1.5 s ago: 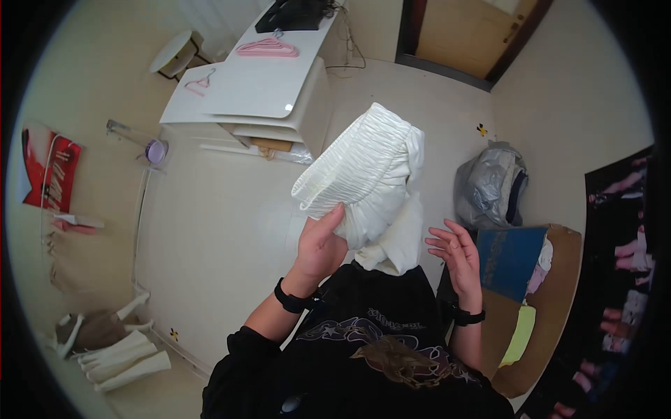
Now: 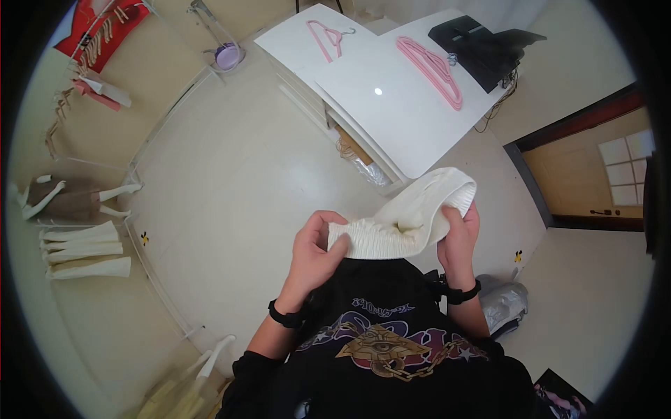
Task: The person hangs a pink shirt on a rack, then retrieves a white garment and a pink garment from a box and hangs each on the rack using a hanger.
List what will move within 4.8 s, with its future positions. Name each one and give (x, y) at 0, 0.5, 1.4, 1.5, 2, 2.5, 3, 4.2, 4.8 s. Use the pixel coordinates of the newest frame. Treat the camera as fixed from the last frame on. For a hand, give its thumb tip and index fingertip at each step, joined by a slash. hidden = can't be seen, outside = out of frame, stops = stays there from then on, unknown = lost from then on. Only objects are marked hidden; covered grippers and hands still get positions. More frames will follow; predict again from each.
white elastic-waist pants: (407, 222) (327, 167) (213, 84) (214, 77) (196, 64) (191, 56) (187, 46) outside (201, 10)
pink hanger: (326, 40) (326, 40) (326, 40) (326, 40) (326, 40) (326, 40) (323, 38) (317, 28) outside
left hand: (345, 236)/(341, 223) (297, 206)/(293, 189) (177, 81)/(179, 68) (165, 76)/(168, 66) (162, 87)/(172, 77) (161, 77)/(164, 67) (164, 55)/(165, 51) outside (184, 16)/(182, 17)
right hand: (441, 206)/(443, 181) (347, 144)/(350, 126) (262, 96)/(257, 87) (271, 87)/(266, 79) (230, 51)/(224, 51) (224, 47)/(224, 47) (325, 59)/(337, 57) (330, 33)/(333, 39) outside

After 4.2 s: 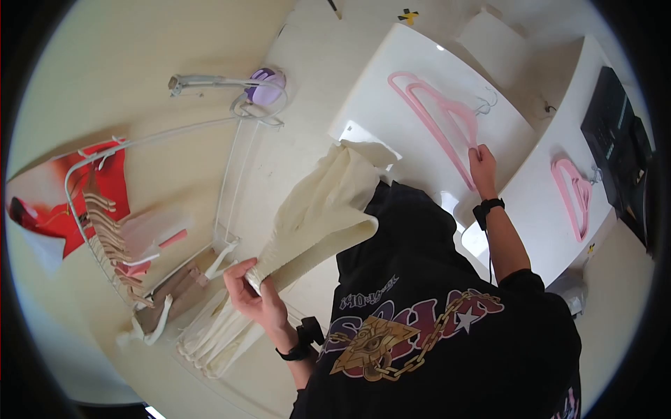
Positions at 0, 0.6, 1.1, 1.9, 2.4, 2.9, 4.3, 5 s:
white elastic-waist pants: (320, 215) (277, 269) (249, 308) (218, 307) (196, 295) (186, 281) (193, 309) (190, 318)
pink hanger: (446, 128) (394, 136) (240, 266) (231, 294) (203, 290) (191, 274) (195, 306) (197, 321)
left hand: (262, 275)/(253, 263) (256, 284)/(247, 278) (248, 313)/(244, 308) (224, 327)/(220, 329) (201, 312)/(201, 312) (195, 294)/(194, 293) (210, 323)/(210, 324) (203, 330)/(202, 333)
right hand: (472, 148)/(475, 158) (341, 171)/(330, 191) (242, 288)/(244, 290) (213, 281)/(215, 274) (192, 286)/(192, 279) (176, 276)/(180, 270) (179, 300)/(179, 296) (180, 308)/(180, 305)

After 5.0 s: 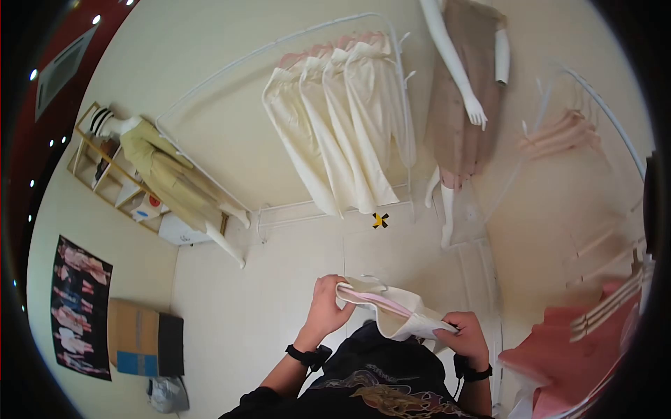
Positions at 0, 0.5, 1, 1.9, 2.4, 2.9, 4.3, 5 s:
white elastic-waist pants: (396, 312) (267, 208) (191, 172) (238, 50) (270, 51) (270, 64) (258, 149) hidden
pink hanger: (380, 300) (327, 203) (259, 184) (253, 69) (277, 72) (286, 75) hidden hidden
left hand: (350, 298)/(346, 282) (291, 217)/(279, 205) (265, 229)/(264, 216) (260, 110)/(250, 96) (278, 115)/(273, 106) (266, 113)/(270, 108) (249, 265)/(264, 267) (197, 350)/(203, 356)
right hand: (435, 332)/(439, 333) (365, 242)/(364, 247) (270, 220)/(270, 219) (246, 98)/(249, 98) (271, 101)/(273, 99) (278, 109)/(280, 104) (218, 298)/(221, 299) (175, 341)/(176, 343)

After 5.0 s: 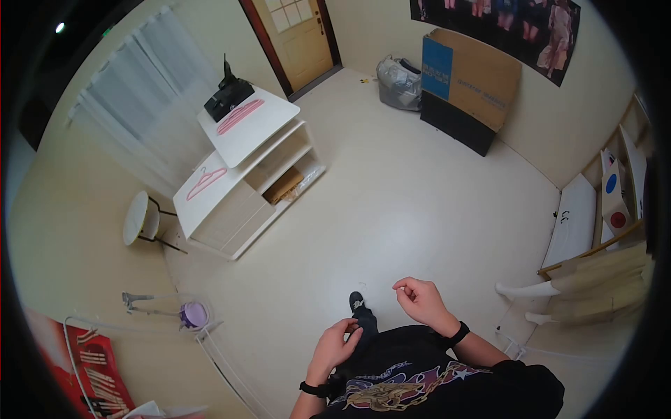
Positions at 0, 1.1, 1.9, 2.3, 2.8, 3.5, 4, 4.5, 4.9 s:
left hand: (360, 330)/(354, 322) (350, 171)/(336, 180) (444, 93)/(438, 95) (443, 63)/(439, 66) (438, 51)/(435, 53) (452, 37)/(450, 38) (448, 45)/(445, 46) (441, 55)/(438, 53) (439, 42)/(437, 45)
right hand: (399, 292)/(397, 289) (379, 150)/(382, 153) (463, 106)/(465, 108) (460, 72)/(461, 74) (457, 51)/(458, 52) (472, 59)/(475, 54) (469, 61)/(476, 57) stops

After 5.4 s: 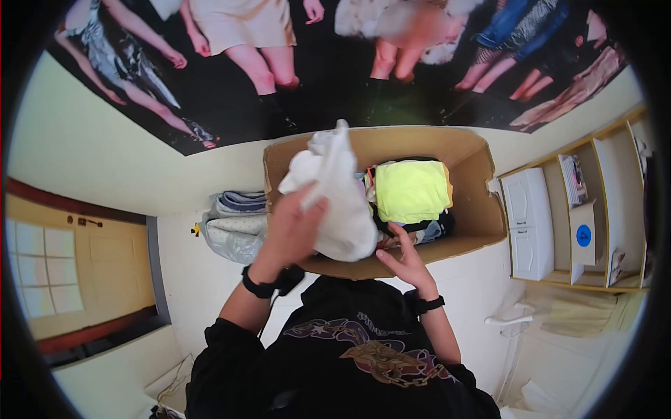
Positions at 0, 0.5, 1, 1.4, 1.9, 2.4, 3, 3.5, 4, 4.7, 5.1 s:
white elastic-waist pants: (333, 199) (425, 242) (431, 289) (465, 337) (468, 406) outside outside outside outside outside outside
left hand: (325, 202)/(330, 194) (354, 286)/(356, 271) (387, 281)/(388, 256) (447, 324)/(444, 309) (489, 418)/(500, 403) outside outside outside outside outside outside
right hand: (380, 252)/(390, 224) (413, 233)/(403, 218) (431, 301)/(430, 286) (456, 337)/(460, 324) (454, 403)/(458, 396) outside outside outside outside outside outside

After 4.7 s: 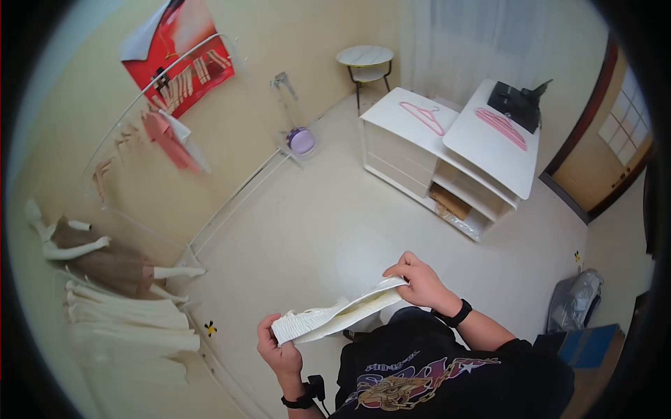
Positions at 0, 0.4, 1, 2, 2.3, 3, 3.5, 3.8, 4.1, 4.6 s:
white elastic-waist pants: (338, 312) (342, 248) (342, 137) (345, 83) (355, 74) (370, 71) (356, 65) (332, 69) (298, 87) (285, 97)
pink hanger: (423, 116) (423, 116) (423, 116) (423, 116) (423, 116) (421, 126) (420, 107) (401, 56) (366, 32) (279, 82)
left hand: (282, 332)/(278, 315) (284, 254)/(291, 243) (287, 148)/(291, 147) (327, 78)/(329, 73) (335, 68)/(335, 64) (346, 55)/(345, 55) (336, 59)/(334, 56) (316, 70)/(311, 67) (295, 91)/(285, 91) (287, 98)/(279, 100)
right hand: (401, 285)/(387, 277) (399, 238)/(393, 231) (383, 127)/(380, 121) (412, 102)/(414, 104) (426, 126)/(431, 126) (437, 135)/(441, 136) (435, 110)/(435, 112) (411, 67)/(411, 66) (363, 31)/(360, 37) (275, 83)/(282, 86)

